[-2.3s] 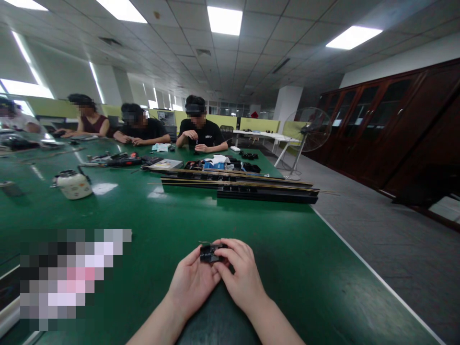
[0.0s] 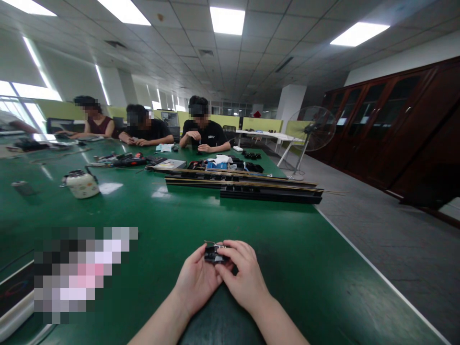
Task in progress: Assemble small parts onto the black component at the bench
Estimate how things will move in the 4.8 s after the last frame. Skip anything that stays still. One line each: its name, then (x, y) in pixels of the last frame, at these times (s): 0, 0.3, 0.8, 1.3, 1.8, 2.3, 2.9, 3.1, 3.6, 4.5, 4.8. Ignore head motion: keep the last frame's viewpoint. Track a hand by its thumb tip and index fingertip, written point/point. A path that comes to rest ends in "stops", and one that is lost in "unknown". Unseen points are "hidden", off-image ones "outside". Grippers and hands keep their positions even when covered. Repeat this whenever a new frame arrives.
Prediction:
small black plastic piece: hidden hidden (231, 248) (248, 238) (248, 238) (225, 252) hidden hidden hidden hidden hidden
right hand: (223, 266)/(217, 253) (222, 265)/(217, 255) (233, 253)/(229, 244) (250, 243)/(247, 232) (249, 244)/(247, 232) (226, 259)/(222, 250) (221, 263)/(216, 255) (223, 265)/(217, 251) (226, 263)/(222, 246) stops

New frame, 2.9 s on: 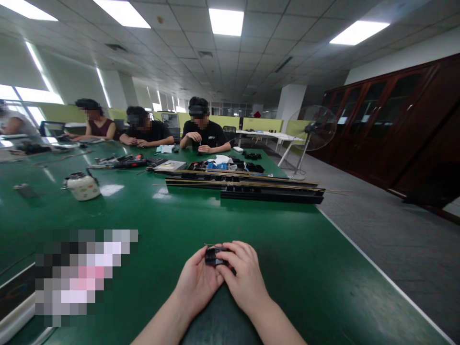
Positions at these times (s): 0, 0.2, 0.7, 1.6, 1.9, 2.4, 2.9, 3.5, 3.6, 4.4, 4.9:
black mouse-like component with exposed internals: (213, 256) (214, 254) (215, 253) (214, 256) (213, 255) (217, 251) (224, 244) (223, 245) stops
left hand: (212, 247)/(217, 246) (213, 246)/(219, 245) (209, 242)/(222, 244) (206, 241)/(217, 245) (206, 240)/(218, 244) (209, 243)/(221, 241) (218, 252)/(217, 237) (218, 252)/(217, 238) (218, 251)/(217, 238) (215, 250)/(218, 242) (215, 248)/(218, 241)
right hand: (221, 264)/(216, 257) (224, 266)/(218, 253) (227, 264)/(222, 247) (226, 266)/(220, 250) (226, 264)/(220, 249) (228, 261)/(223, 245) (236, 255)/(232, 239) (234, 256)/(232, 239) stops

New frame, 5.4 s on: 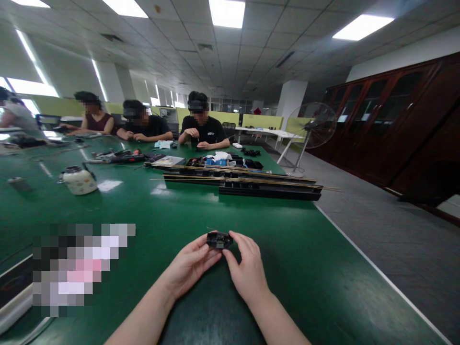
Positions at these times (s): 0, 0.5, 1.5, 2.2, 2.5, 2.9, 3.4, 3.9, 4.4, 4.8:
small black plastic piece: hidden hidden hidden hidden hidden hidden (230, 247) (238, 238) (254, 234) (251, 232)
right hand: (228, 250)/(229, 234) (229, 250)/(229, 233) (228, 251)/(228, 234) (228, 252)/(227, 234) (225, 254)/(222, 240) (225, 253)/(222, 245) (227, 251)/(224, 243) (241, 242)/(236, 234) (255, 237)/(252, 227) (252, 237)/(251, 226)

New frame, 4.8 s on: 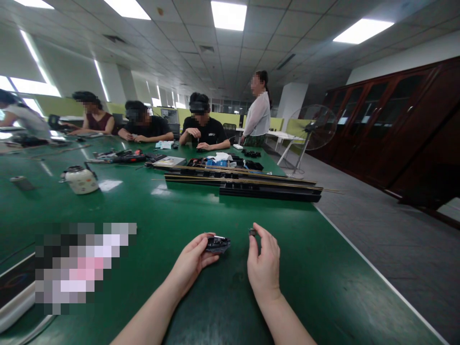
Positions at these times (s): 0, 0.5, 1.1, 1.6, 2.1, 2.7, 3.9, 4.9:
small black plastic piece: (252, 232) (229, 252) (228, 257) (231, 258) hidden hidden (232, 254) (256, 234)
left hand: (210, 239)/(214, 235) (212, 239)/(216, 237) (216, 240)/(218, 239) (215, 239)/(216, 239) (214, 240)/(212, 227) (218, 249)/(215, 230) (221, 255)/(218, 236) (221, 258)/(219, 239)
right hand: (254, 237)/(252, 226) (223, 254)/(221, 244) (223, 256)/(217, 248) (222, 257)/(218, 246) (232, 251)/(228, 235) (232, 251)/(227, 235) (226, 257)/(222, 249) (257, 238)/(254, 227)

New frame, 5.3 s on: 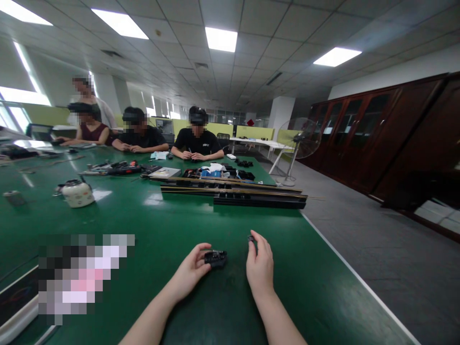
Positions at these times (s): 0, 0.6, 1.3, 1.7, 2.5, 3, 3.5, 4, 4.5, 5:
small black plastic piece: (253, 240) (227, 262) (223, 263) (229, 265) (229, 264) (224, 264) (224, 263) (234, 248) (247, 242) (238, 250)
right hand: (252, 242)/(249, 233) (221, 261)/(217, 254) (221, 267)/(215, 258) (223, 270)/(219, 249) (220, 267)/(218, 253) (220, 267)/(214, 257) (221, 266)/(215, 256) (235, 252)/(231, 243) (248, 246)/(246, 237) (236, 251)/(233, 243)

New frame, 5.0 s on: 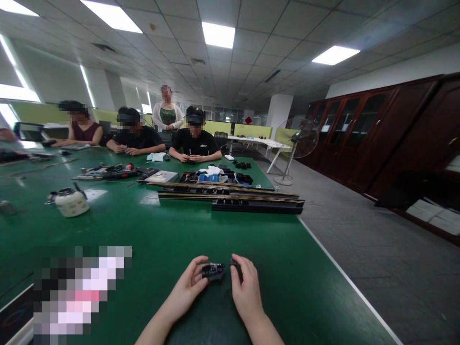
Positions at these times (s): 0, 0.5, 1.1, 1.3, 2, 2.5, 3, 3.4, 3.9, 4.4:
small black plastic piece: (236, 265) (220, 279) hidden hidden hidden hidden hidden hidden (229, 266) (248, 260)
left hand: (209, 277)/(209, 260) (210, 278)/(210, 261) (208, 277)/(208, 258) (209, 277)/(209, 257) (202, 261)/(205, 255) (203, 258)/(219, 259) (203, 258)/(220, 258) (206, 260)/(220, 262) (204, 261)/(216, 261) (204, 260)/(216, 260)
right hand: (234, 267)/(231, 258) (217, 281)/(212, 272) (222, 283)/(221, 261) (221, 283)/(219, 262) (223, 280)/(222, 262) (222, 281)/(217, 266) (220, 284)/(215, 267) (218, 286)/(213, 273) (230, 272)/(228, 263) (246, 262)/(246, 250)

